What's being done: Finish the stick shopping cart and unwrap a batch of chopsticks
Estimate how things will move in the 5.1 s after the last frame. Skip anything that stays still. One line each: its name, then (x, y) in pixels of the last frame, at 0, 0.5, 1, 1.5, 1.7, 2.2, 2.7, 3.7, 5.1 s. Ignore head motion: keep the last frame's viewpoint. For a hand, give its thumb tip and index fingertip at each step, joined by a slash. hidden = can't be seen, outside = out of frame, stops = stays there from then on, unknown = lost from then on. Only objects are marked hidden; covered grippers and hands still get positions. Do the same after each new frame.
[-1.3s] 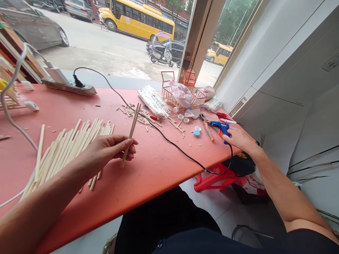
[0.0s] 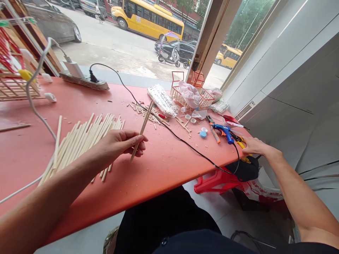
pair of wooden chopsticks: (142, 131) (142, 131) (138, 126) (128, 120) (127, 120) (134, 129) (135, 131) (136, 133) (129, 125)
yellow-handled cutting pliers: (241, 144) (243, 142) (260, 140) (159, 118) (152, 118) (157, 122) (157, 123) (157, 125) (157, 120)
left hand: (149, 138)/(146, 142) (148, 137)/(146, 142) (148, 132)/(144, 136) (137, 124)/(139, 128) (135, 123)/(138, 127) (141, 132)/(145, 133) (144, 136)/(147, 137) (144, 139)/(147, 139) (142, 128)/(143, 132)
right hand: (243, 150)/(235, 138) (246, 148)/(242, 139) (256, 142)/(250, 138) (152, 124)/(153, 126) (146, 124)/(147, 127) (149, 128)/(160, 134) (150, 130)/(158, 135) (153, 131)/(161, 134) (152, 126)/(161, 130)

